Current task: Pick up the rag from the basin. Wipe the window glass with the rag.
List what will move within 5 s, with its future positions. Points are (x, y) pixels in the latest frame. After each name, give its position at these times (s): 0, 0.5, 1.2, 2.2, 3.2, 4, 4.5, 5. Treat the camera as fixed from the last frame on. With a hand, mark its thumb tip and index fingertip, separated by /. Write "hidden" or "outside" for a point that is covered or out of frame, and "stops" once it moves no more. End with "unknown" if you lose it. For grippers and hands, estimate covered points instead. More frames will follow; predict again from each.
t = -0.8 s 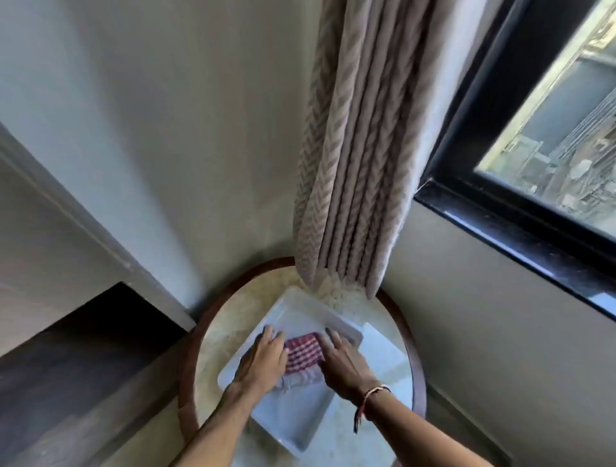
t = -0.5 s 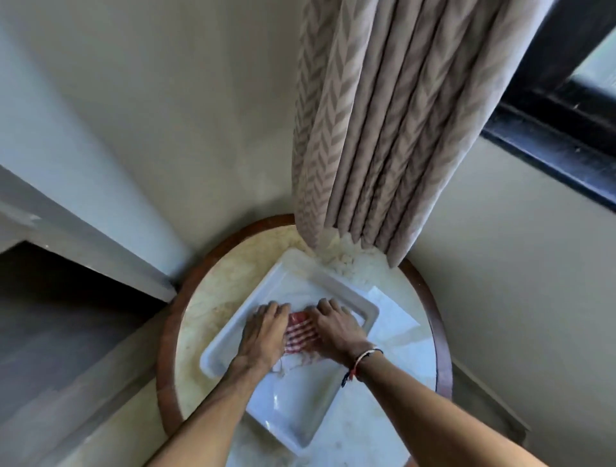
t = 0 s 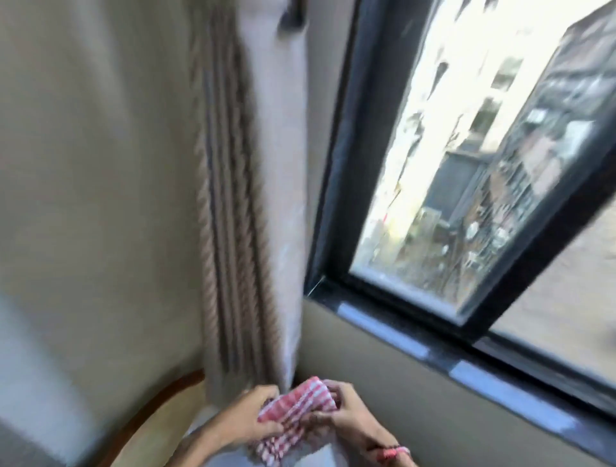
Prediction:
red and white checkered rag: (295, 416) outside outside outside outside outside outside outside
left hand: (281, 428)/(276, 412) outside outside outside outside outside outside outside
right hand: (309, 432)/(308, 409) outside outside outside outside outside outside outside

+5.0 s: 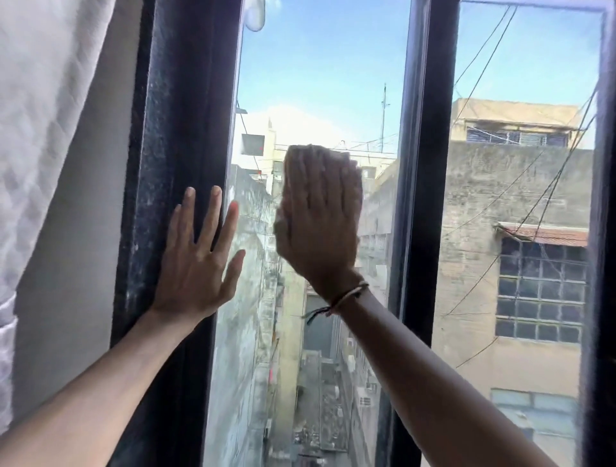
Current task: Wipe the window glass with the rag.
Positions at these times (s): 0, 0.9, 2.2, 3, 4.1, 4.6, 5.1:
red and white checkered rag: (321, 191) (577, 244) (511, 276) (577, 190) (487, 266) (538, 230) (485, 347)
left hand: (240, 245)/(228, 201) (419, 236)/(393, 179) (422, 235)/(405, 177) (422, 235)/(405, 179) (420, 234)/(404, 179) (419, 234)/(405, 180) (451, 250)/(419, 195)
right hand: (294, 200)/(308, 154) (571, 262)/(584, 224) (478, 282)/(487, 237) (548, 184)/(563, 142) (462, 272)/(467, 229) (508, 233)/(521, 191) (490, 365)/(463, 346)

